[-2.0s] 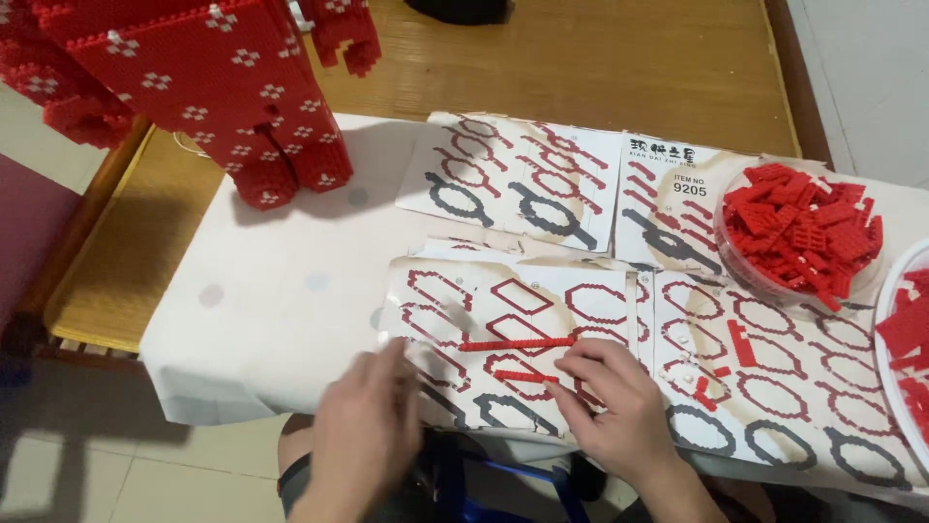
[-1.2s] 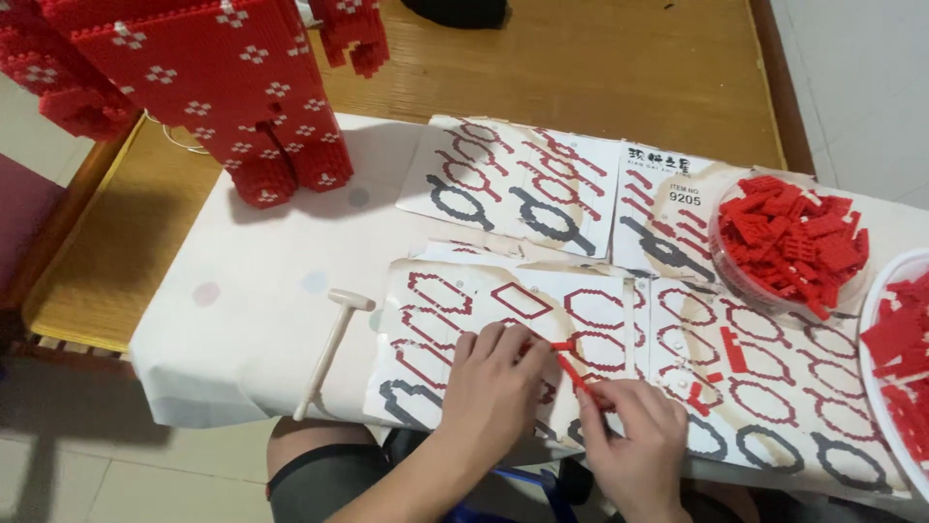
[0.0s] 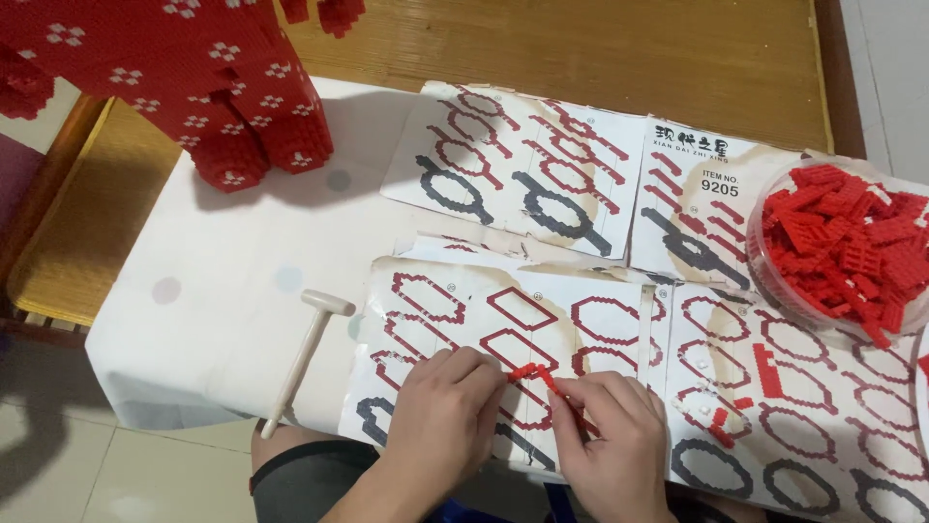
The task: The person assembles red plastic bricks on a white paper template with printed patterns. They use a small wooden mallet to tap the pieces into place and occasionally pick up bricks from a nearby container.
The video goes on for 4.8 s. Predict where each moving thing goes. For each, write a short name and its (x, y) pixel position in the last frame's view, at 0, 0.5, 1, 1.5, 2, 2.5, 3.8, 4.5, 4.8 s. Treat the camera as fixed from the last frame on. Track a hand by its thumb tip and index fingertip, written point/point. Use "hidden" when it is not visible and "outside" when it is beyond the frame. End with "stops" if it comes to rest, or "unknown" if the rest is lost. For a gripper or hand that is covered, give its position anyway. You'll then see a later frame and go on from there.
left hand: (499, 385)/(497, 389) (503, 388)/(516, 370) stops

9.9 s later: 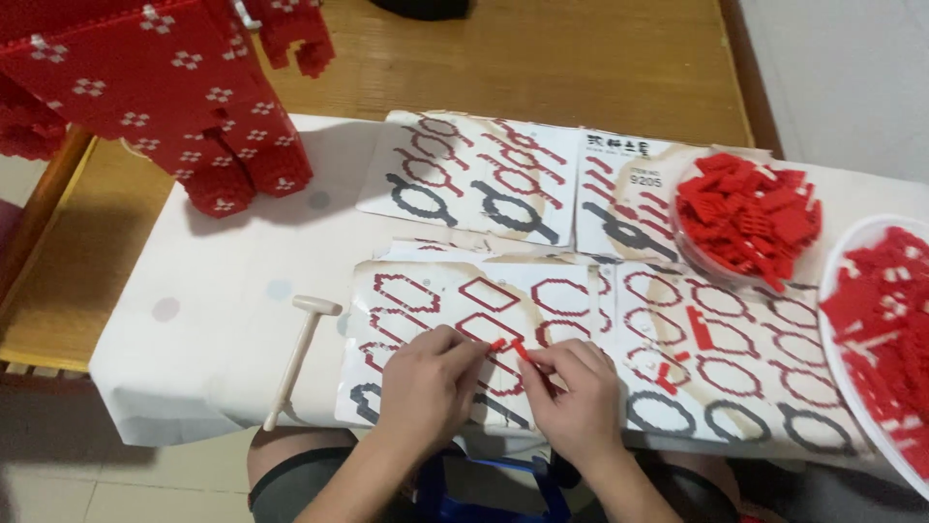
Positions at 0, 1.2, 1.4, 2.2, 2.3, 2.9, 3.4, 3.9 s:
long red brick strip: (495, 346) (497, 347) (498, 346) (459, 379) stops
small red brick: (682, 356) (682, 356) (679, 351) (634, 394) (627, 400) (584, 441) (583, 444) (602, 449)
left hand: (481, 358)/(487, 351) (481, 362)/(486, 352) (483, 362)/(487, 353) (567, 431)/(561, 449) (569, 432)/(567, 452) (584, 449)/(581, 449) (578, 451)/(579, 454) (593, 464)/(606, 447)
right hand: (524, 360)/(529, 360) (701, 369)/(695, 344) (689, 360)/(680, 352) (579, 437)/(568, 428) (586, 438)/(576, 433) (600, 441)/(590, 435) (597, 447)/(576, 437) (624, 444)/(596, 430)

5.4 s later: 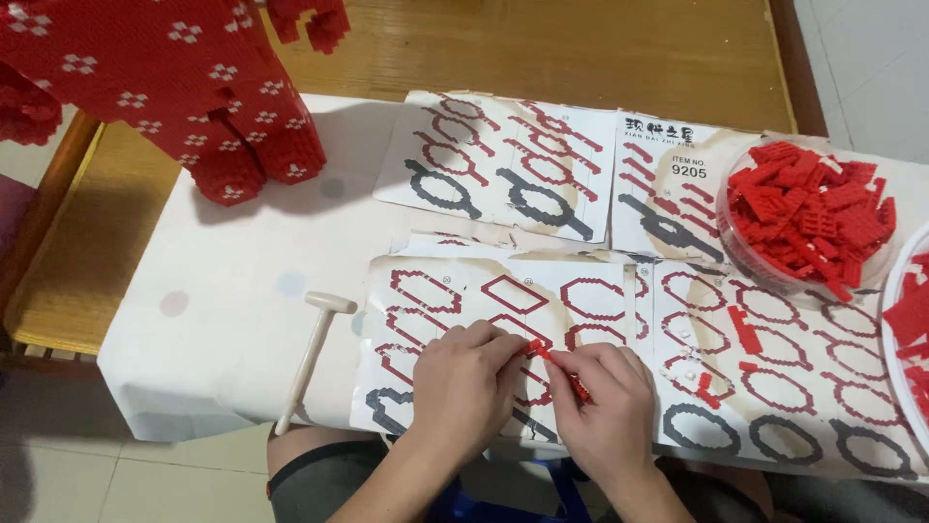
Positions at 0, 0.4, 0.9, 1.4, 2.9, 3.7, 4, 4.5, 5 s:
small wooden mallet: (308, 362) (308, 362) (308, 362) (308, 362) (308, 362) (308, 362) (311, 355) (507, 394) (526, 406)
long red brick strip: (528, 349) (529, 348) (530, 347) (531, 348) (530, 348) (524, 351) (490, 381) (492, 385) (494, 389)
short red brick strip: (568, 376) (568, 375) (569, 375) (559, 365) (568, 373) (562, 370) (552, 361) (551, 358) (560, 364)
left hand: (519, 348)/(523, 349) (518, 353)/(526, 351) (521, 353)/(525, 351) (523, 353)/(526, 356) (520, 355)/(525, 355) (520, 358)/(523, 346) (346, 375)/(301, 358) (499, 414)/(505, 409) (521, 428)/(528, 429)

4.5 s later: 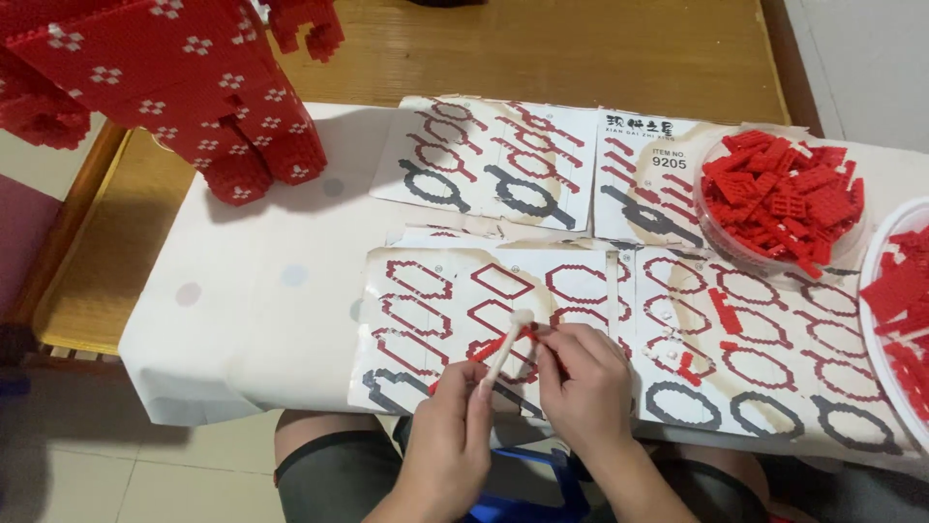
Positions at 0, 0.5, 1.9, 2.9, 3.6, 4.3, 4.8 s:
small wooden mallet: (493, 370) (513, 381) (513, 374) (493, 337) (472, 284) stops
long red brick strip: (478, 359) (477, 361) (473, 354) (529, 334) (514, 318) stops
short red brick strip: (534, 336) (543, 341) (542, 340) (551, 348) (534, 320) stops
small red brick: hidden hidden hidden (536, 332) (518, 314) stops
left hand: (485, 387)/(492, 385) (504, 398)/(513, 401) (504, 402)/(509, 388) (509, 346)/(483, 358) (511, 326)/(466, 320) stops
right hand: (546, 343)/(538, 335) (543, 343)/(539, 336) (538, 342)/(541, 344) (544, 345)/(545, 336) (541, 319)/(540, 315) stops

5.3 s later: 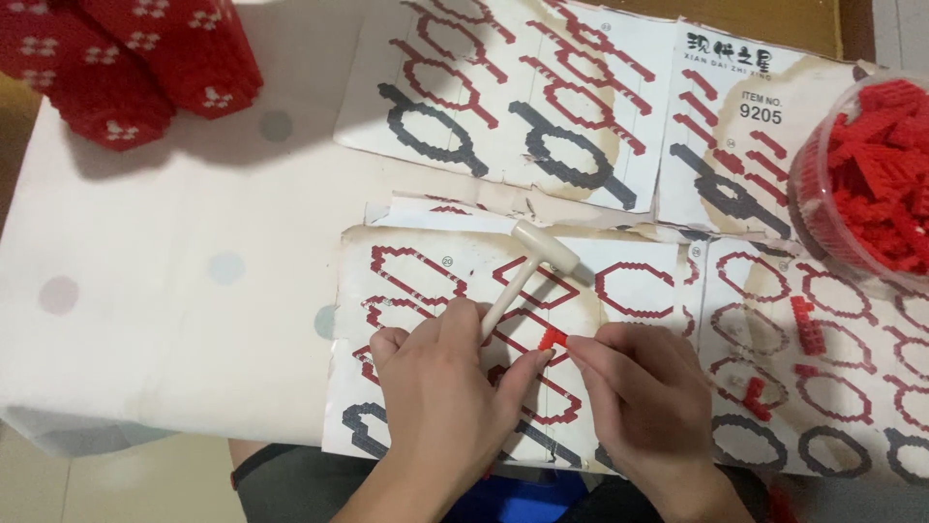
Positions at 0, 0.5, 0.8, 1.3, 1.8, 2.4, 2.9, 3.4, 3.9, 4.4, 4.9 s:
small wooden mallet: (501, 308) (538, 402) (547, 399) (547, 409) (469, 347) (447, 439) stops
long red brick strip: (547, 341) hidden hidden hidden (524, 417) (557, 468) outside outside outside outside outside
short red brick strip: (565, 341) (571, 344) (575, 345) (577, 349) (578, 354) (625, 478) outside outside outside outside outside
left hand: (545, 355)/(478, 347) (516, 427)/(523, 402) (526, 408)/(505, 442) (503, 420)/(498, 450) (450, 352)/(429, 365) (579, 460)/(574, 471) outside outside outside outside outside
right hand: (592, 349)/(574, 346) (592, 354)/(583, 347) (583, 349)/(585, 351) (584, 354)/(592, 357) (589, 361)/(581, 354) (616, 497)/(626, 457) outside outside outside outside outside

